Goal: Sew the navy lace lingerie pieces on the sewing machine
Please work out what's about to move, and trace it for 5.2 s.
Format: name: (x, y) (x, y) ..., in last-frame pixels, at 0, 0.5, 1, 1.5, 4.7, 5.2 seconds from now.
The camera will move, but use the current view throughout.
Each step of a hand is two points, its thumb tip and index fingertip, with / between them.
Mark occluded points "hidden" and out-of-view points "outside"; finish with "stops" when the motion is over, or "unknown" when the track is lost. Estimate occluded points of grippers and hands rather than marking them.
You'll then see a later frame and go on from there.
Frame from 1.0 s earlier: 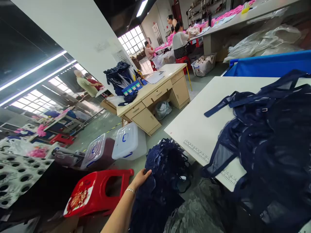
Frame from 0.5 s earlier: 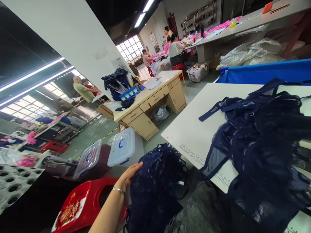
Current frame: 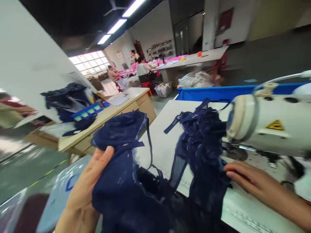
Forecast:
navy lace lingerie piece: (124, 178) (217, 176) (211, 168) (217, 152) (206, 171) (204, 172)
left hand: (116, 146)/(115, 136) (214, 144)/(208, 135) unknown
right hand: (231, 175)/(225, 172) (228, 165)/(221, 156) (226, 159)/(221, 147) (226, 156)/(226, 151) (239, 147)/(236, 146) (238, 149)/(238, 150)

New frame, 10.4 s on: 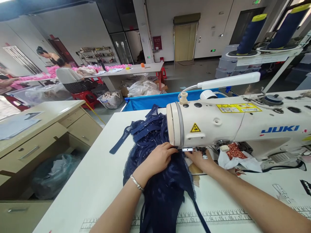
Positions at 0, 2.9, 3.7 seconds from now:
navy lace lingerie piece: (166, 189) (159, 196) (165, 182)
left hand: (170, 155)/(179, 153) (182, 164)/(186, 158) (177, 161)/(179, 163)

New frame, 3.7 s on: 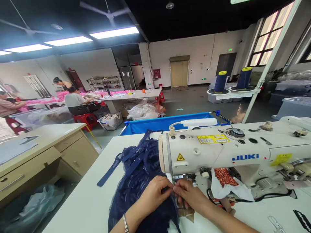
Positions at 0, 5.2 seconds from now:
left hand: (171, 190)/(174, 193) (140, 173)/(135, 185)
right hand: (171, 187)/(176, 194) (169, 209)/(164, 186)

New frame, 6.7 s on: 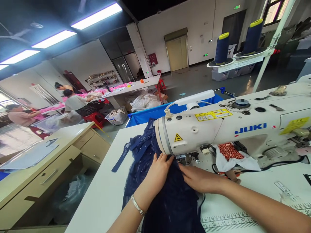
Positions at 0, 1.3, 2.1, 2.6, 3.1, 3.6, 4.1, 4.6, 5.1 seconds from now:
navy lace lingerie piece: (171, 195) (165, 196) (166, 199) (166, 199) (165, 202) (168, 204) stops
left hand: (168, 164)/(175, 158) (159, 163)/(169, 156) (172, 163)/(176, 162) (175, 164)/(181, 160) (174, 165)/(182, 162) (175, 165)/(181, 164) (173, 165)/(182, 161) stops

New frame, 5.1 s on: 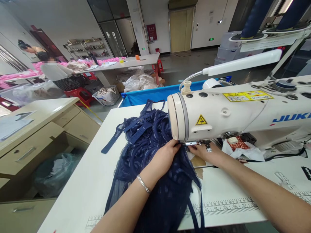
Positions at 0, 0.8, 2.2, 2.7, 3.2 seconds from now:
navy lace lingerie piece: (168, 188) (168, 188) (169, 184) (165, 182) (153, 180)
left hand: (175, 150)/(185, 146) (173, 150)/(183, 146) (177, 149)/(183, 147) (171, 148)/(177, 145) (160, 145)/(170, 140)

